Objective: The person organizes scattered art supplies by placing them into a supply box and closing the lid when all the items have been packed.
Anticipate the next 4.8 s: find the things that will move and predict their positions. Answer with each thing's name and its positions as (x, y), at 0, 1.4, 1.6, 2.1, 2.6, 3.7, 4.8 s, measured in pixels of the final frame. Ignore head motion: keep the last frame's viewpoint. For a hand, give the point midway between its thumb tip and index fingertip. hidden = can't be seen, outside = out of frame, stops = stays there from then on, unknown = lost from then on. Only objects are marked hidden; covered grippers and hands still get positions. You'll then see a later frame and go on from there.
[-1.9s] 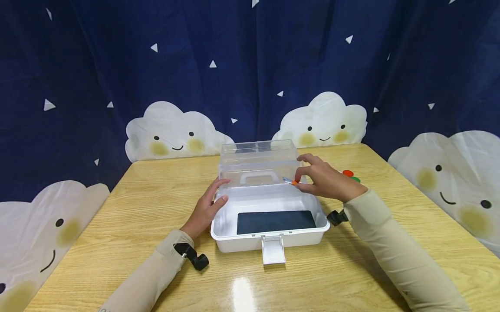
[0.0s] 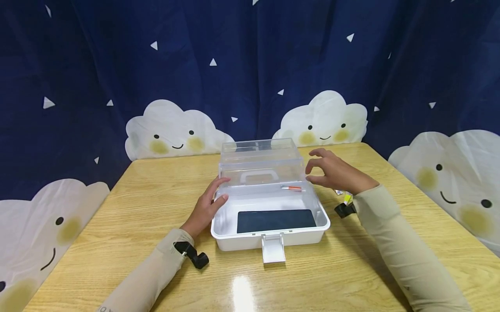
right hand: (310, 178) (322, 178) (324, 178) (328, 180) (331, 182) (335, 187) (334, 189)

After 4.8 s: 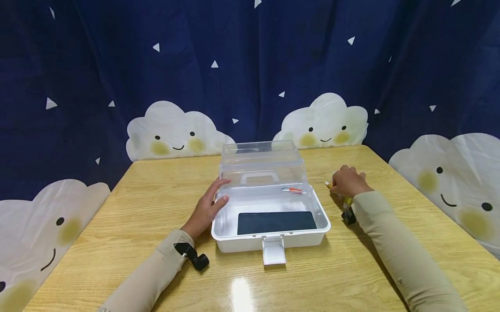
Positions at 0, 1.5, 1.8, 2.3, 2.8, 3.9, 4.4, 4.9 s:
amber paintbrush: (331, 186) (329, 182) (328, 179) (325, 176) (322, 172) (312, 171) (311, 170) (307, 171)
right hand: (335, 191) (332, 186) (332, 182) (329, 178) (326, 175) (317, 173) (315, 173) (311, 174)

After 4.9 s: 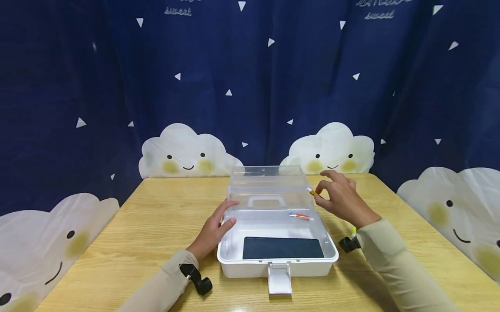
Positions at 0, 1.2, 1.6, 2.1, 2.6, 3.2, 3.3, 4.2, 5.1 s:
amber paintbrush: (314, 193) (305, 199) (303, 202) (302, 208) (302, 213) (298, 211) stops
right hand: (318, 197) (309, 202) (307, 206) (306, 211) (306, 213) (305, 214) (305, 214) (317, 202) (333, 204)

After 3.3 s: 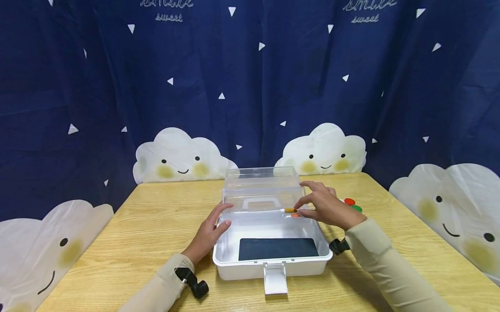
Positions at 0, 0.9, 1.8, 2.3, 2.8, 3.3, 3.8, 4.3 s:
right hand: (299, 213) (310, 201) (325, 203) (332, 207) (339, 216) (346, 224) (347, 227) (348, 229)

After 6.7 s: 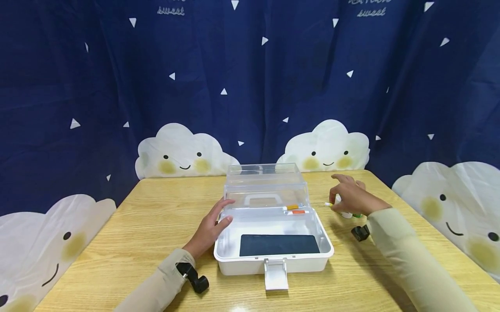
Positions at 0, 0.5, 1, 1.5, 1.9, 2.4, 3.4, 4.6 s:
yellow paintbrush: (332, 205) (319, 197) (301, 193) (290, 195) (287, 200) (285, 203) stops
left hand: (236, 209) (236, 209) (235, 213) (231, 214) (230, 208) (237, 214) (240, 224) (240, 223)
right hand: (334, 207) (322, 198) (304, 195) (293, 197) (288, 201) stops

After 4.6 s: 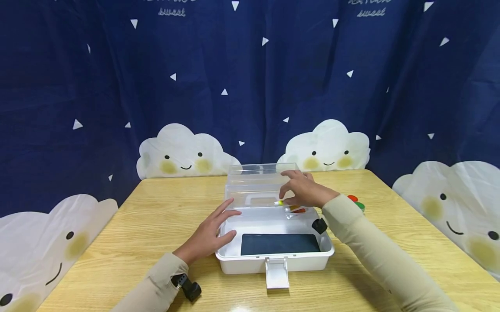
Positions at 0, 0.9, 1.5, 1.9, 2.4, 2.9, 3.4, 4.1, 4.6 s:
right hand: (285, 202) (311, 191) (327, 189) (332, 189) (336, 188) (340, 190) (339, 196) stops

